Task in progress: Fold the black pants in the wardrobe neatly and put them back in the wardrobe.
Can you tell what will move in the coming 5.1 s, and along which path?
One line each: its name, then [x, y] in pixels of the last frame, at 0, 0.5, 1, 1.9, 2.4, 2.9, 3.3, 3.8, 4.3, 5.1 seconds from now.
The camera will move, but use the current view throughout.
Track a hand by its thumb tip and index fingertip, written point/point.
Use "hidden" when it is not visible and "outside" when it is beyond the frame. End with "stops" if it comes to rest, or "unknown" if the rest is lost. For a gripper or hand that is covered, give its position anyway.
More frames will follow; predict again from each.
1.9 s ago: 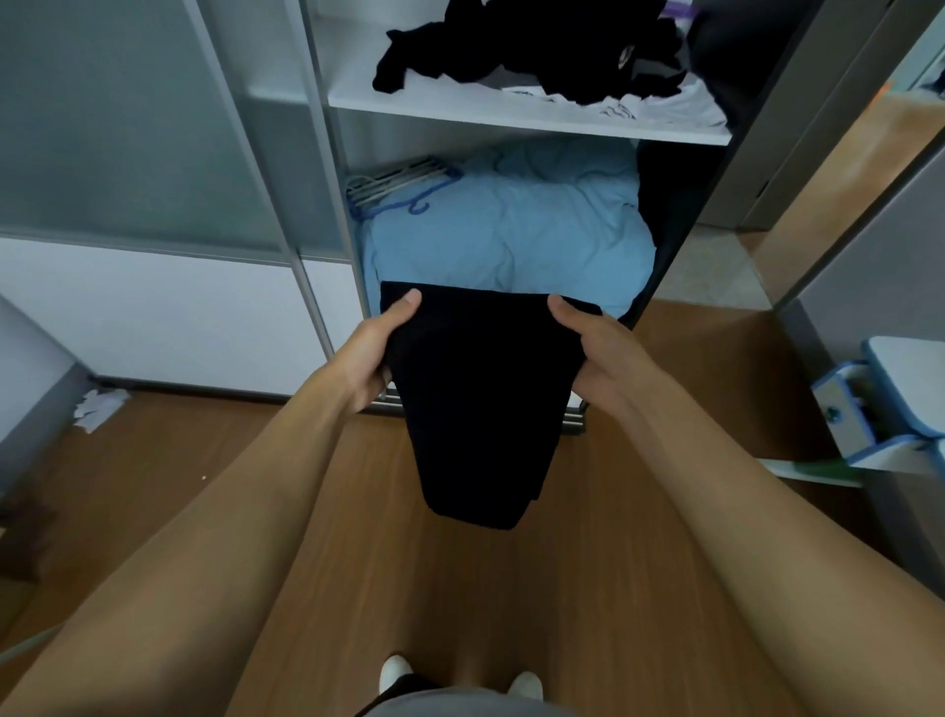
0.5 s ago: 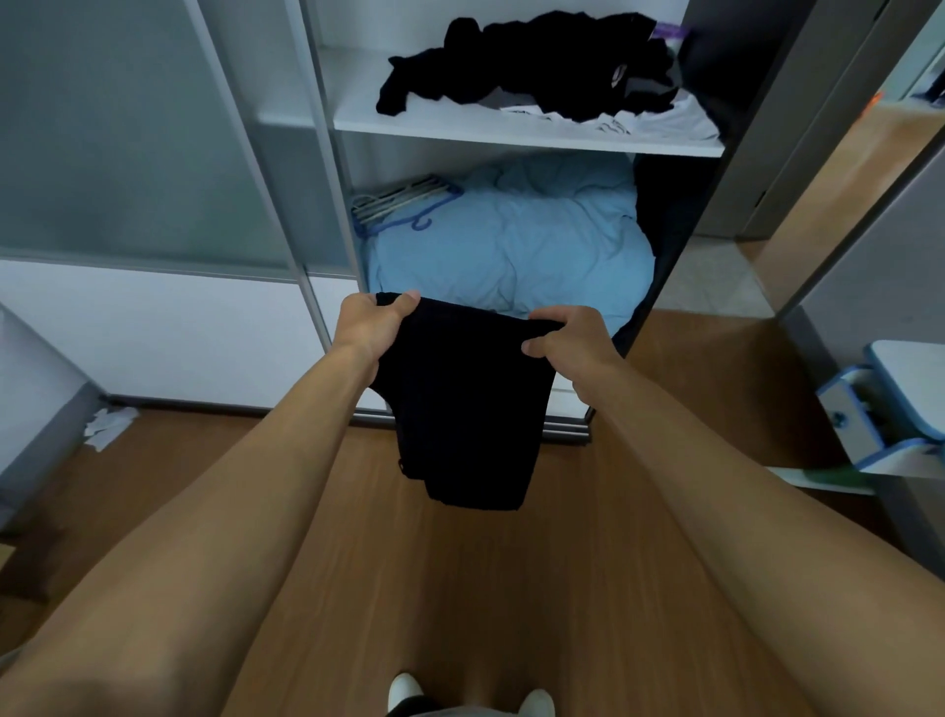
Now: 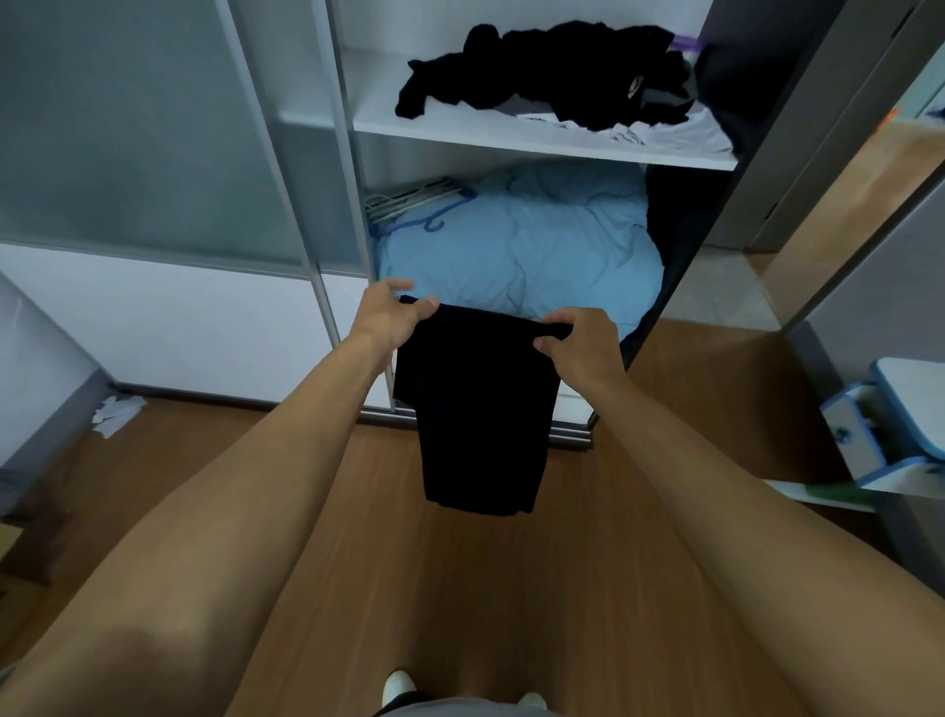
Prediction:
plain black pants: [478, 405] [497, 397] [478, 395] [488, 369] [455, 421] [426, 418] [400, 427] [391, 360] [468, 283] [494, 80]
left hand: [441, 300]/[411, 286] [462, 334]/[445, 325] [458, 274]/[434, 258] [454, 367]/[458, 351] [449, 320]/[447, 336] [421, 347]/[414, 354] [376, 355]/[367, 379] [344, 374]/[381, 441] [435, 294]/[435, 303] [446, 108]/[440, 71]
right hand: [536, 337]/[541, 320] [556, 310]/[548, 312] [533, 331]/[526, 318] [560, 267]/[522, 287] [520, 380]/[515, 372] [496, 368]/[485, 373] [472, 381]/[474, 400] [470, 330]/[465, 337] [539, 292]/[529, 292] [522, 100]/[526, 93]

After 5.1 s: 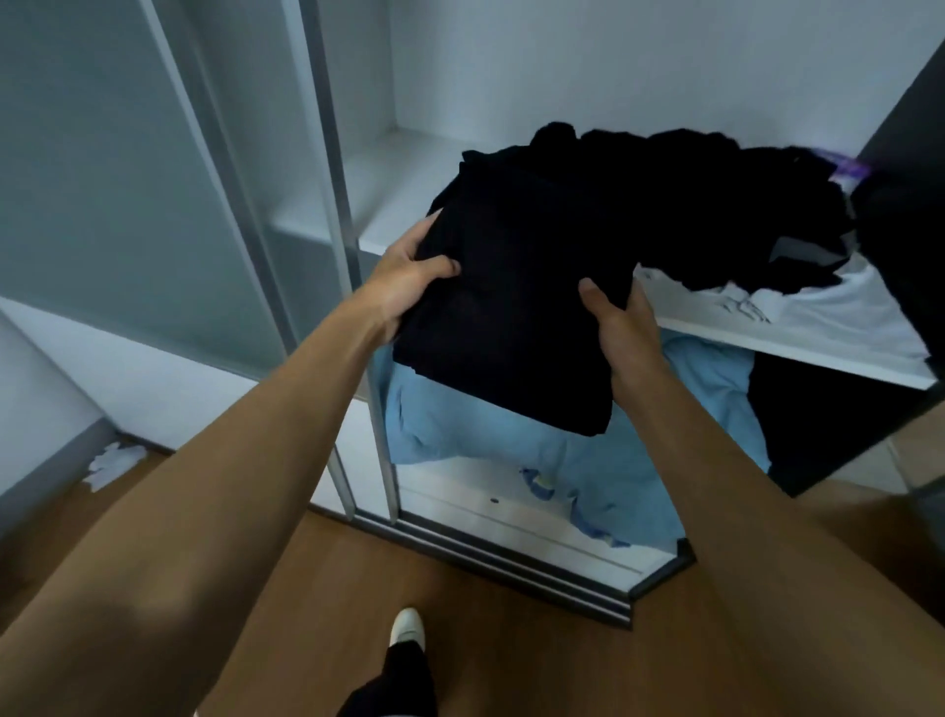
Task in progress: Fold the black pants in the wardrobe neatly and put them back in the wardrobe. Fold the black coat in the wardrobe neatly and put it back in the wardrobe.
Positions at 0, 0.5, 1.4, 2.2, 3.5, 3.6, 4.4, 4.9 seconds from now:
plain black pants: [517, 296] [451, 222] [375, 191] [373, 189] [361, 182] stops
black pants with gray waistband lining: hidden hidden hidden hidden [607, 181] [619, 181] [670, 218] [638, 214]
left hand: [457, 274]/[460, 215] [427, 174]/[410, 165] [343, 161]/[322, 167] [403, 171]/[399, 165] [552, 190]/[562, 179] [567, 178]/[574, 168] [620, 165]/[616, 178] [592, 205]/[591, 272]
right hand: [582, 277]/[589, 260] [486, 202]/[491, 188] [406, 159]/[411, 168] [471, 169]/[476, 174] [648, 183]/[645, 178] [663, 184]/[690, 159] [756, 209]/[789, 206] [658, 251]/[673, 223]

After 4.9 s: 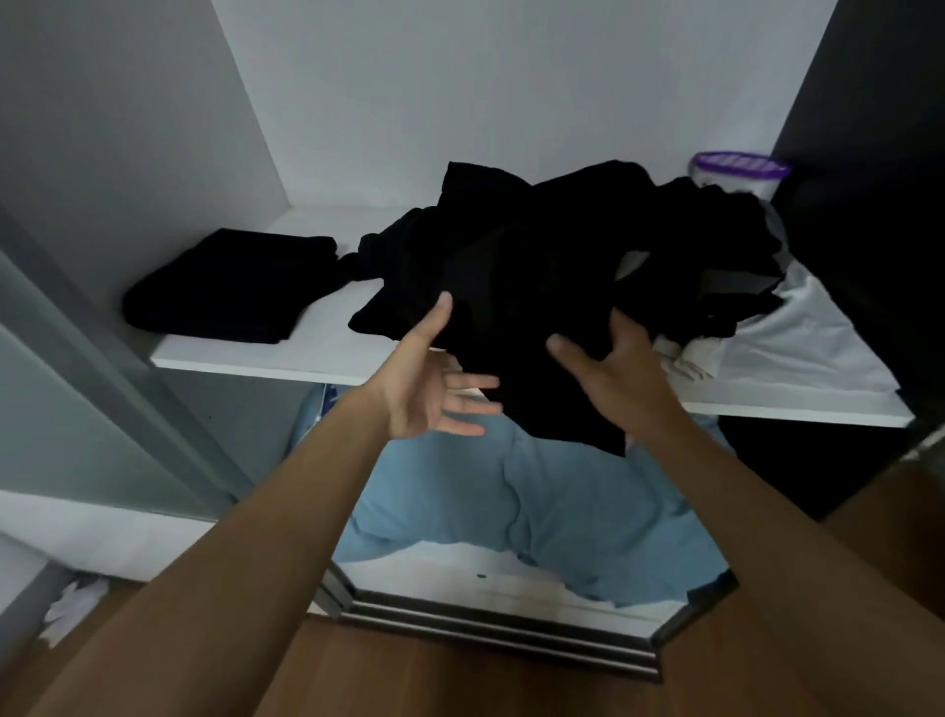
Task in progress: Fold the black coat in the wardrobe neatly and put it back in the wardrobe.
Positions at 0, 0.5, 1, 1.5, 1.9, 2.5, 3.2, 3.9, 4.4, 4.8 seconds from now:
black pants with gray waistband lining: [517, 303] [372, 529] outside outside outside outside outside outside outside outside
left hand: [461, 301]/[490, 364] [359, 530]/[382, 524] outside outside outside outside outside outside outside outside
right hand: [550, 341]/[559, 307] [356, 658]/[370, 640] outside outside outside outside outside outside outside outside

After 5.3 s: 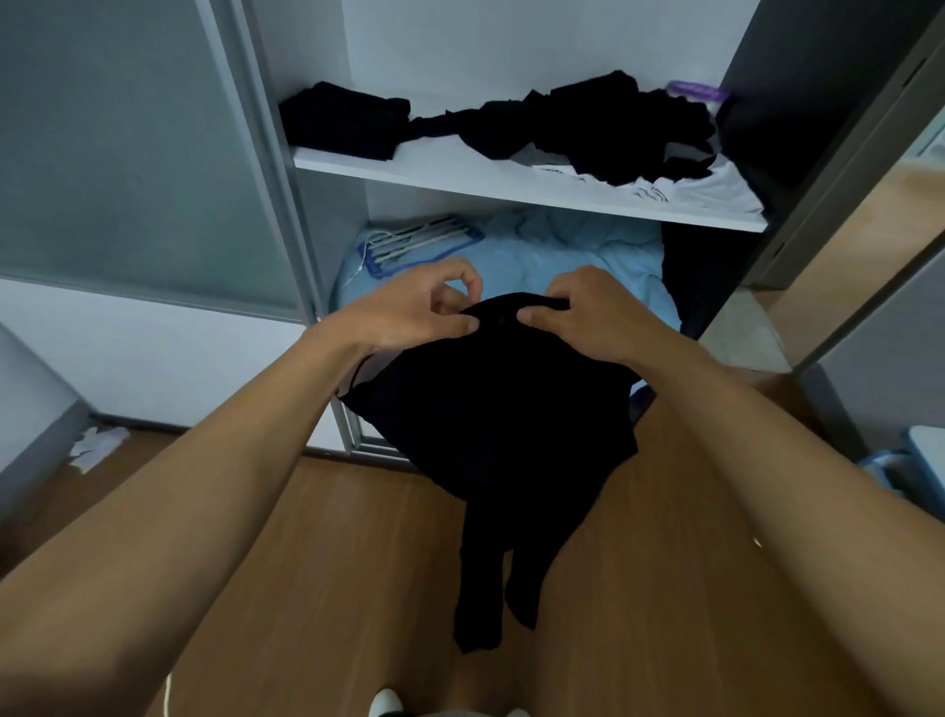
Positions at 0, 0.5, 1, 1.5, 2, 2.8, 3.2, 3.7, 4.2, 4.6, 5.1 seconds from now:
black pants with gray waistband lining: [502, 421] [562, 420] [537, 417] [507, 423] [471, 411] [468, 406] [479, 428] [504, 425] [477, 408] [476, 391] [517, 412]
left hand: [473, 324]/[471, 308] [527, 336]/[524, 338] [545, 325]/[541, 286] [500, 318]/[500, 327] [473, 307]/[487, 304] [428, 302]/[441, 319] [425, 319]/[457, 333] [456, 309]/[461, 317] [457, 315]/[486, 322] [445, 291]/[454, 281] [444, 258]/[487, 283]
right hand: [515, 309]/[557, 332] [547, 338]/[590, 346] [569, 319]/[604, 314] [586, 358]/[578, 334] [535, 367]/[542, 398] [559, 373]/[546, 343] [568, 377]/[545, 379] [609, 363]/[581, 339] [576, 365]/[573, 363] [534, 366]/[554, 324] [597, 280]/[589, 303]

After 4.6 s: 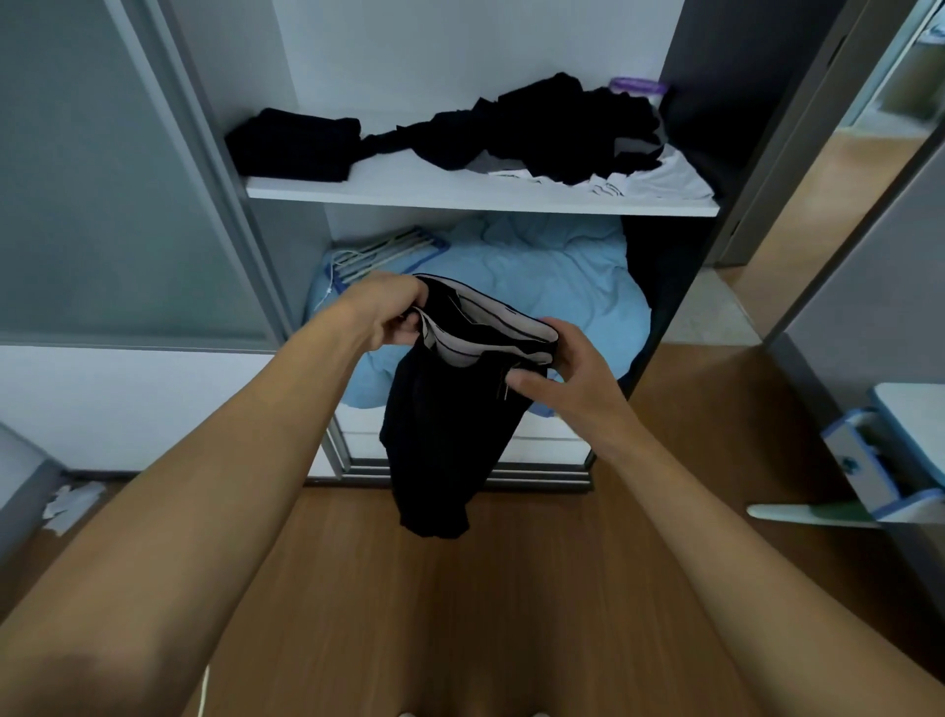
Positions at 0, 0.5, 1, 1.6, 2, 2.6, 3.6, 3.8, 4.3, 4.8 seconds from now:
black pants with gray waistband lining: [455, 407] [498, 423] [536, 429] [475, 425] [499, 458] [517, 482] [508, 493] [511, 485] [516, 485] [498, 483]
left hand: [413, 309]/[420, 299] [406, 280]/[453, 297] [501, 301]/[504, 306] [441, 315]/[458, 340] [453, 374]/[463, 383] [468, 411]/[483, 419] [481, 428]/[490, 431] [483, 409]/[486, 410] [460, 394]/[464, 404] [462, 404]/[467, 406]
right hand: [509, 375]/[525, 331] [560, 284]/[555, 307] [598, 359]/[590, 355] [556, 382]/[546, 369] [575, 391]/[552, 386] [580, 410]/[558, 414] [569, 427]/[552, 423] [587, 412]/[567, 410] [568, 422]/[560, 421] [570, 429]/[587, 420]

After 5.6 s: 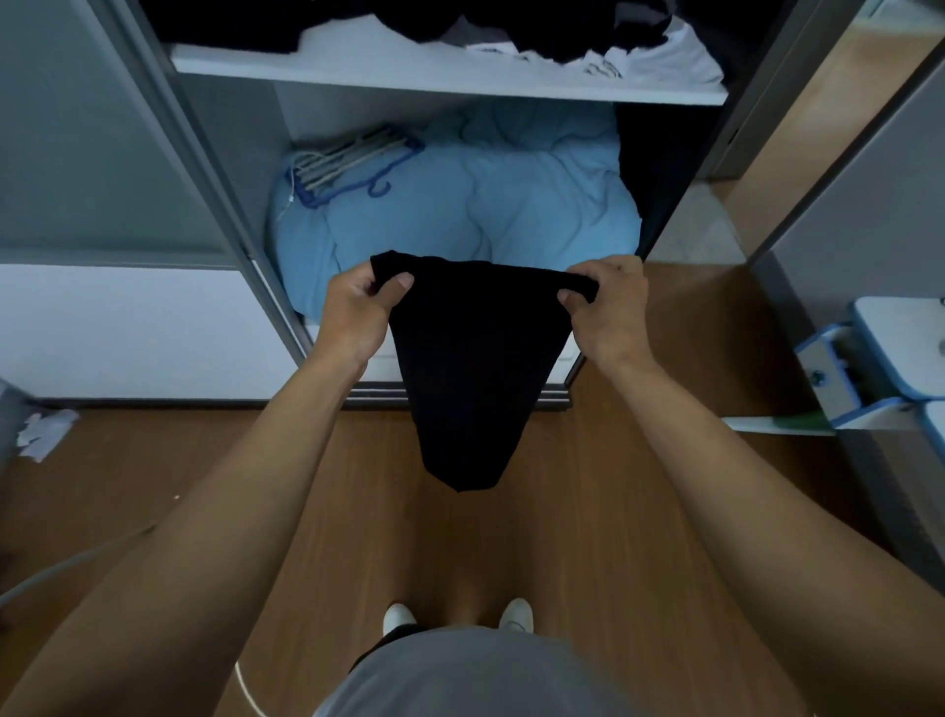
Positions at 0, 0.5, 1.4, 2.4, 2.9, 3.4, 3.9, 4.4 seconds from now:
black pants with gray waistband lining: [477, 359] [488, 349] [410, 382] [370, 418] [375, 386] [412, 259] [393, 177] outside
left hand: [408, 276]/[416, 263] [436, 316]/[425, 285] [356, 243]/[353, 251] [318, 397]/[306, 375] [345, 339]/[339, 318] [355, 203]/[360, 256] [363, 155]/[367, 152] outside
right hand: [566, 286]/[564, 273] [533, 246]/[525, 226] [455, 343]/[442, 326] [424, 369]/[404, 378] [396, 317]/[400, 333] [446, 237]/[445, 244] [400, 163]/[363, 147] [365, 9]/[302, 50]

